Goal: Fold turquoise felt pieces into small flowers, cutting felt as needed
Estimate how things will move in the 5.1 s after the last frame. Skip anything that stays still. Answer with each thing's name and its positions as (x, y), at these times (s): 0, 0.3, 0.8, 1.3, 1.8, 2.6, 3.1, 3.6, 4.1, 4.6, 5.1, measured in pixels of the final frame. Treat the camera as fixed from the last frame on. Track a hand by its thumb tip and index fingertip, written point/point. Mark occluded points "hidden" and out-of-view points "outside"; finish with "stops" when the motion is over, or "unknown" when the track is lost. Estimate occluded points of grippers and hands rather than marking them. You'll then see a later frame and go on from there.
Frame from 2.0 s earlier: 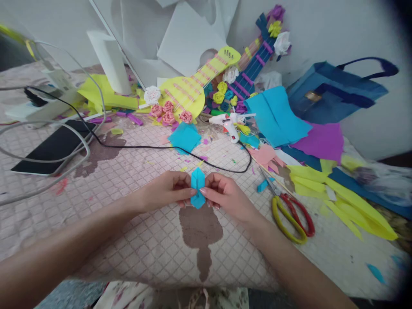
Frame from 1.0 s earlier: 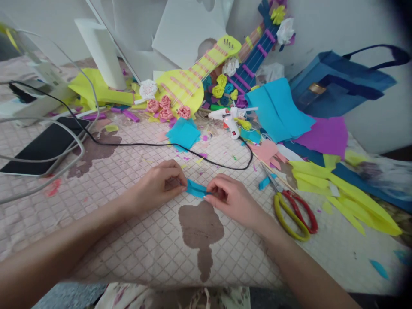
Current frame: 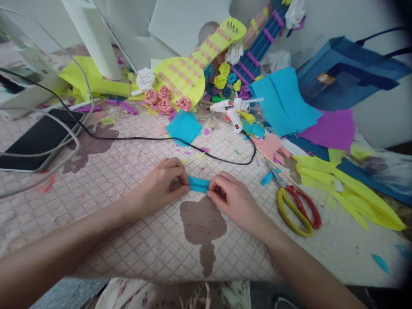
left hand: (187, 185)/(186, 189) (187, 184)/(185, 188) (187, 183)/(185, 188) (186, 183)/(185, 187) (185, 183)/(185, 187) (198, 186)/(189, 177) (181, 184)/(185, 178) (189, 181)/(188, 173) (186, 187)/(185, 184) (190, 189)/(187, 190) (189, 186)/(185, 189)
right hand: (212, 193)/(213, 196) (212, 191)/(214, 196) (212, 191)/(215, 195) (213, 191)/(214, 194) (206, 188)/(211, 188) (210, 190)/(211, 187) (211, 190)/(212, 187) (218, 179)/(217, 179) (210, 195)/(213, 194) stops

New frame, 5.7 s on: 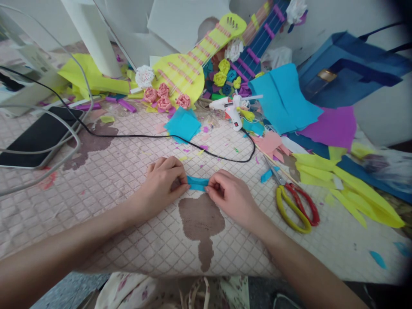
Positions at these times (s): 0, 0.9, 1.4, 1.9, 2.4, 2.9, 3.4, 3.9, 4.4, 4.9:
folded turquoise felt piece: (198, 184) (198, 184) (197, 183) (196, 182) (197, 183) (200, 184) (209, 162) (197, 182) (195, 177) (195, 182)
left hand: (187, 184)/(184, 187) (186, 183)/(185, 182) (184, 183)/(191, 181) (198, 183)/(188, 180) (185, 181)/(185, 176) (187, 178)/(187, 178) (206, 159)/(204, 161) (202, 178)/(197, 176) (194, 180)/(196, 167) (186, 176)/(182, 177)
right hand: (210, 188)/(213, 192) (212, 191)/(210, 186) (207, 189)/(206, 189) (206, 189)/(207, 185) (207, 190)/(209, 183) (209, 174)/(210, 177) (209, 160)/(214, 166) (205, 168)/(209, 172) (211, 167)/(214, 174) (214, 177)/(214, 177)

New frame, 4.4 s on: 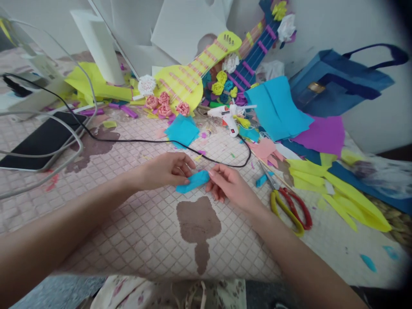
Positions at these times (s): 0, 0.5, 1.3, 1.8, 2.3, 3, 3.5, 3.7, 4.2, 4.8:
left hand: (192, 184)/(194, 172) (184, 180)/(181, 181) (183, 191)/(181, 194) (183, 189)/(180, 194) (181, 190)/(182, 187) (189, 187)/(183, 181) (180, 186)/(188, 188) (186, 191)/(188, 188) (184, 189)/(187, 188) (185, 191)/(184, 195)
right hand: (208, 172)/(211, 178) (211, 181)/(211, 181) (207, 191)/(209, 194) (207, 189)/(209, 192) (207, 190)/(209, 191) (205, 189)/(208, 187) (204, 191)/(202, 188) (202, 192)/(201, 191) (201, 195)/(200, 192) (204, 189)/(203, 192)

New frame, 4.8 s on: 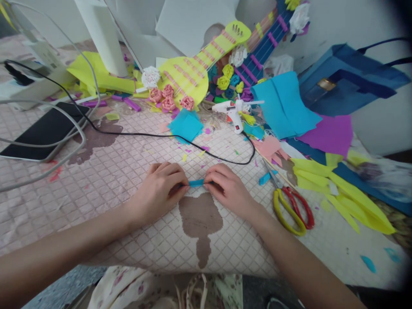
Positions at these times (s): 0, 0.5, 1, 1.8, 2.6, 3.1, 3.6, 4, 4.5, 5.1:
folded turquoise felt piece: (196, 183) (197, 183) (195, 183) (194, 184) (195, 183) (203, 176) (203, 175) (205, 173) (206, 173) (208, 170)
left hand: (188, 186)/(186, 190) (186, 182)/(181, 186) (186, 181)/(181, 184) (184, 183)/(179, 186) (185, 183)/(187, 180) (205, 177)/(201, 180) (205, 178)/(204, 178) (206, 177)/(204, 177) (207, 174)/(203, 176) (205, 171)/(201, 173)
right hand: (207, 185)/(206, 188) (208, 179)/(210, 184) (207, 180)/(210, 185) (206, 180)/(208, 185) (207, 180)/(207, 183) (206, 184)/(211, 167) (207, 178)/(210, 178) (210, 177)/(212, 177) (212, 173)/(212, 175) (214, 170)/(220, 176)

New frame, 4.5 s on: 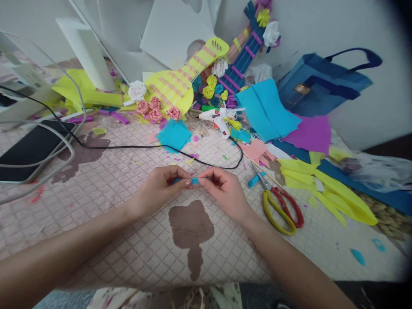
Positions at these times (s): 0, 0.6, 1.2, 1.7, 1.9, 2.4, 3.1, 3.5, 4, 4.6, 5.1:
folded turquoise felt piece: (194, 181) (195, 178) (194, 182) (195, 179) (194, 179) (205, 181) (199, 176) (197, 179) (198, 178) (197, 183) (218, 194)
left hand: (194, 182)/(191, 184) (192, 180)/(189, 182) (193, 184)/(192, 185) (195, 182)/(192, 186) (196, 183)/(192, 186) (197, 183)/(194, 187) (194, 179)/(191, 186) (196, 176)/(194, 187) (197, 173)/(194, 186) (190, 182)/(189, 184) (209, 188)/(201, 193)
right hand: (199, 181)/(200, 183) (201, 178)/(207, 183) (196, 186)/(198, 181) (202, 178)/(205, 181) (199, 180)/(204, 178) (198, 180)/(200, 184) (203, 177)/(206, 185) (205, 173)/(208, 182) (206, 172)/(205, 180) (208, 176)/(206, 185) (247, 187)/(243, 194)

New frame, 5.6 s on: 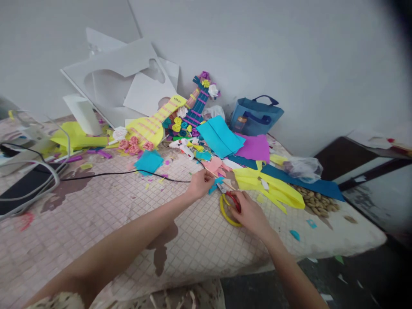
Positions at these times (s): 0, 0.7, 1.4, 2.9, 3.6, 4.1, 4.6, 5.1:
red and yellow scissors: (229, 201) (241, 193) (227, 200) stops
turquoise felt square: hidden hidden hidden (146, 160) (146, 160) (146, 160) (147, 161) (152, 185)
left hand: (214, 180)/(215, 179) (214, 184)/(214, 185) (210, 186)/(213, 181) (160, 181)/(161, 185) (166, 183)/(166, 188) (136, 166)/(138, 166) (139, 166)/(136, 169) (145, 184)/(142, 192)
right hand: (232, 206)/(230, 196) (243, 203)/(245, 191) (232, 206)/(230, 195) (163, 198)/(168, 203) (159, 196)/(163, 203) (159, 197)/(163, 204) (158, 198)/(163, 205) (164, 197)/(157, 185)

